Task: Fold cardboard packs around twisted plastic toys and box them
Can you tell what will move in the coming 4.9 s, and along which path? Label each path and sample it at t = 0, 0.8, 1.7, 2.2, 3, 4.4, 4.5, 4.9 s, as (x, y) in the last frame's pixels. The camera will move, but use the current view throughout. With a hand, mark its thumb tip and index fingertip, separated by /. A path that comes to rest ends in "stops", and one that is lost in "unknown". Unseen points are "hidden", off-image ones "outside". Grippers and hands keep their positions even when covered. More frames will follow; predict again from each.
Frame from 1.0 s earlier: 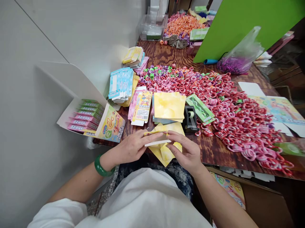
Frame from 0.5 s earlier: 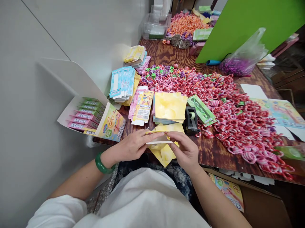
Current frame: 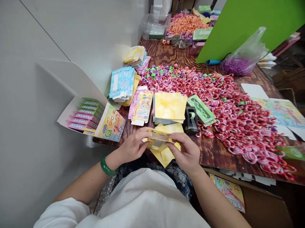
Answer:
yellow cardboard toy pack with window: (159, 139) (158, 137) (157, 135) (156, 133) (156, 133) (140, 134) (144, 135) (144, 135)
left hand: (147, 143)/(153, 134) (168, 145)/(146, 125) (162, 139)/(150, 124) (160, 139)/(155, 122) (160, 137)/(154, 123) (140, 124)/(125, 113) (142, 125)/(127, 112) (165, 144)/(156, 131)
right hand: (168, 143)/(167, 139) (170, 136)/(169, 135) (165, 139)/(159, 132) (166, 130)/(168, 134) (157, 132)/(163, 131) (178, 142)/(186, 137) (177, 142)/(187, 136) (184, 140)/(184, 141)

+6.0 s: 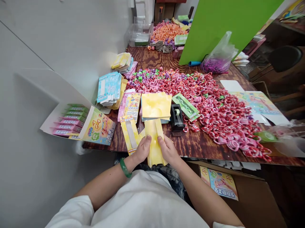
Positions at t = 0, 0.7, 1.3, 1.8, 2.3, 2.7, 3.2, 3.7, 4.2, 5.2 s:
yellow cardboard toy pack with window: (131, 135) (131, 135) (132, 136) (131, 141) (130, 147) (133, 154) (126, 149) (138, 151) (136, 148) (149, 146)
yellow insert card: (155, 142) (149, 141) (153, 144) (156, 151) (146, 162) (149, 187) (150, 172) hidden hidden hidden
left hand: (150, 134)/(161, 136) (157, 134)/(159, 139) (138, 136)/(126, 127) unknown
right hand: (158, 137)/(152, 138) (143, 152)/(144, 143) (150, 148)/(151, 151) (154, 159)/(155, 160) (147, 174)/(145, 173) (137, 187)/(138, 182) (145, 179)/(148, 181) (144, 168)/(143, 169) (171, 149)/(171, 151) (204, 106)/(200, 104)

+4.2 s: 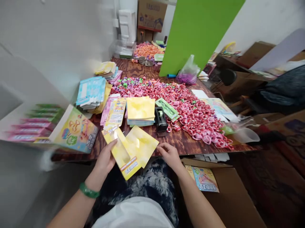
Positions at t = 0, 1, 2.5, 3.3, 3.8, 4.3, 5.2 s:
yellow cardboard toy pack with window: (122, 151) (136, 148) stops
red and pink twisted plastic toy: hidden hidden (148, 141) (145, 144) (141, 150) (135, 147) (138, 147)
left hand: (119, 141)/(120, 137) (133, 136)/(129, 133) (134, 144)/(134, 149) (134, 143)/(132, 149) (133, 142)/(127, 146) (129, 137)/(125, 140) (138, 140)/(130, 141)
right hand: (157, 147)/(158, 150) (182, 108)/(179, 106) (164, 136)/(164, 134) (159, 140)/(160, 138) (148, 153)/(142, 151) (142, 152)/(144, 148) (141, 156)/(138, 146)

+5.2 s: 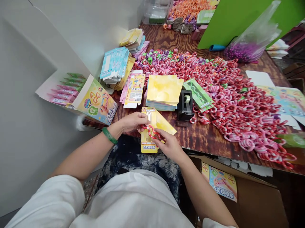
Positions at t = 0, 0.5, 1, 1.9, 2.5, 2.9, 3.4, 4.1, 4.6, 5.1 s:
yellow cardboard toy pack with window: (149, 130) (150, 130) (144, 125) (148, 118) (146, 118) (143, 116) (144, 118) (156, 126) (149, 124) (147, 122)
red and pink twisted plastic toy: (152, 131) (167, 135) (162, 162) (153, 132) (146, 119) (142, 113) (142, 113) (154, 127) (145, 124) (143, 121)
left hand: (153, 123)/(144, 123) (159, 132)/(147, 114) (144, 113)/(150, 116) (134, 108)/(156, 114) (128, 109)/(153, 113) (126, 108)/(151, 112) (129, 109)/(154, 116) (131, 124)/(137, 127) (146, 131)/(148, 122) (142, 126)/(146, 119)
right hand: (153, 140)/(152, 129) (169, 142)/(167, 134) (170, 177)/(164, 159) (161, 142)/(161, 138) (156, 143)/(162, 136) (154, 142)/(162, 136) (150, 137)/(162, 132) (158, 138)/(160, 124) (148, 129)/(149, 127) (145, 126)/(148, 120)

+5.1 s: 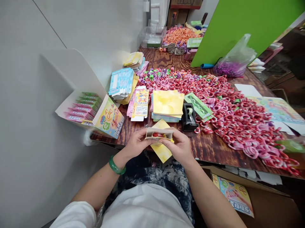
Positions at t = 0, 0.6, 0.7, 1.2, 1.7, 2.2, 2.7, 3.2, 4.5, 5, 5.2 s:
yellow cardboard toy pack with window: (159, 135) (157, 131) (157, 131) (158, 132) (157, 142) (160, 143) (162, 139) (159, 137) (159, 135) (156, 139) (156, 138)
left hand: (157, 139)/(158, 132) (149, 134)/(152, 130) (149, 133)/(152, 131) (149, 134)/(155, 131) (156, 144)/(161, 141) (154, 142)/(157, 143) (156, 140)/(154, 140) (154, 136)/(153, 136) (155, 132)/(153, 135) (153, 133)/(161, 132) (153, 133)/(160, 130)
right hand: (160, 139)/(162, 134) (168, 136)/(166, 133) (168, 135)/(166, 135) (167, 138)/(161, 132) (165, 146)/(161, 143) (168, 145)/(164, 146) (166, 141)/(163, 140) (168, 139)/(166, 140) (167, 132)/(167, 135) (166, 138)/(164, 141) (168, 136)/(166, 140)

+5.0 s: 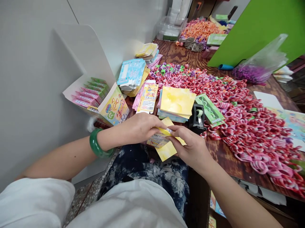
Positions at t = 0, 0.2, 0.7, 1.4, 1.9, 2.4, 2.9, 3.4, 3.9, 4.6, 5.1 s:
yellow cardboard toy pack with window: (160, 136) (161, 135) (162, 132) (161, 134) (159, 132) (156, 131) (155, 128) (155, 136) (158, 138) (176, 158) (157, 140)
red and pink twisted plastic toy: hidden hidden hidden hidden hidden hidden hidden hidden hidden (175, 145) (155, 142)
left hand: (159, 129)/(167, 129) (158, 130)/(166, 127) (161, 139)/(164, 125) (162, 135)/(165, 124) (165, 141)/(165, 131) (167, 137)/(161, 128) (165, 134)/(160, 125) (153, 139)/(156, 126) (153, 136)/(157, 126) (146, 138)/(157, 125) (163, 140)/(158, 128)
right hand: (172, 137)/(169, 140) (174, 135)/(172, 139) (166, 134)/(165, 136) (170, 134)/(162, 128) (197, 127)/(198, 124) (204, 121)/(205, 125) (199, 129)/(200, 134) (194, 138)/(192, 139) (166, 147)/(169, 152) (172, 163)/(171, 152) (201, 125)/(202, 127)

